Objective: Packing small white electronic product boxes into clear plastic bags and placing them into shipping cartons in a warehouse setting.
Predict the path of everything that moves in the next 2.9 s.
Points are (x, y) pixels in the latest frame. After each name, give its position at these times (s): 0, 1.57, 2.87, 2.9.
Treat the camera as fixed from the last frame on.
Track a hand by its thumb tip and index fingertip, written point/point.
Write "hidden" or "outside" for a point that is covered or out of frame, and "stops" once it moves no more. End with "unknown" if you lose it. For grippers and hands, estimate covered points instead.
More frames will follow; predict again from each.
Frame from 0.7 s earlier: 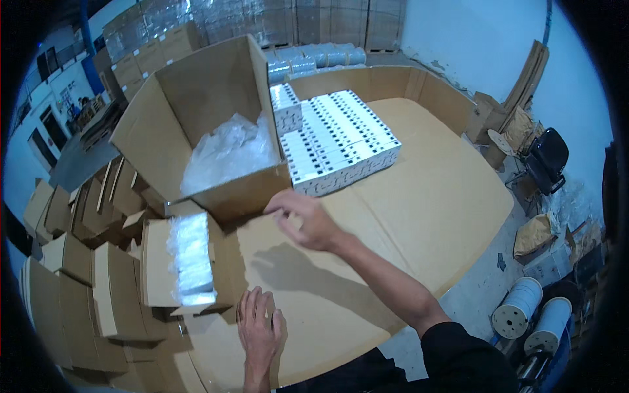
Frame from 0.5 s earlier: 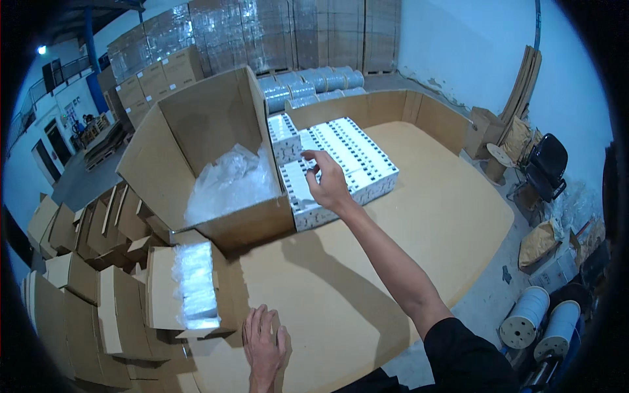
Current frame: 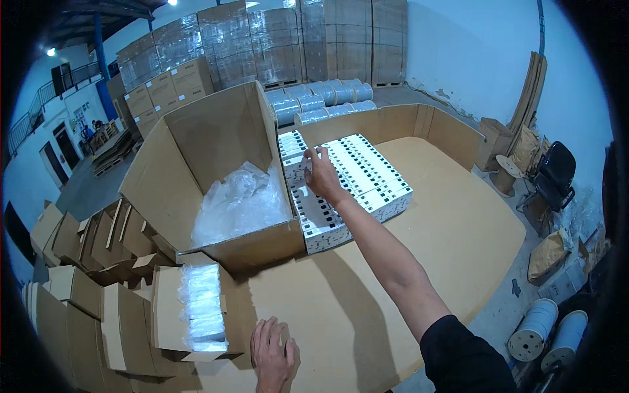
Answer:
small white product box: (297, 170) (285, 294) (291, 300) (291, 300)
left hand: (291, 342)/(284, 326) (273, 306)/(261, 290) (229, 212)/(223, 205) (226, 208)/(221, 200)
right hand: (310, 171)/(307, 153) (305, 305)/(304, 294) (331, 298)/(322, 274) (330, 299)/(321, 274)

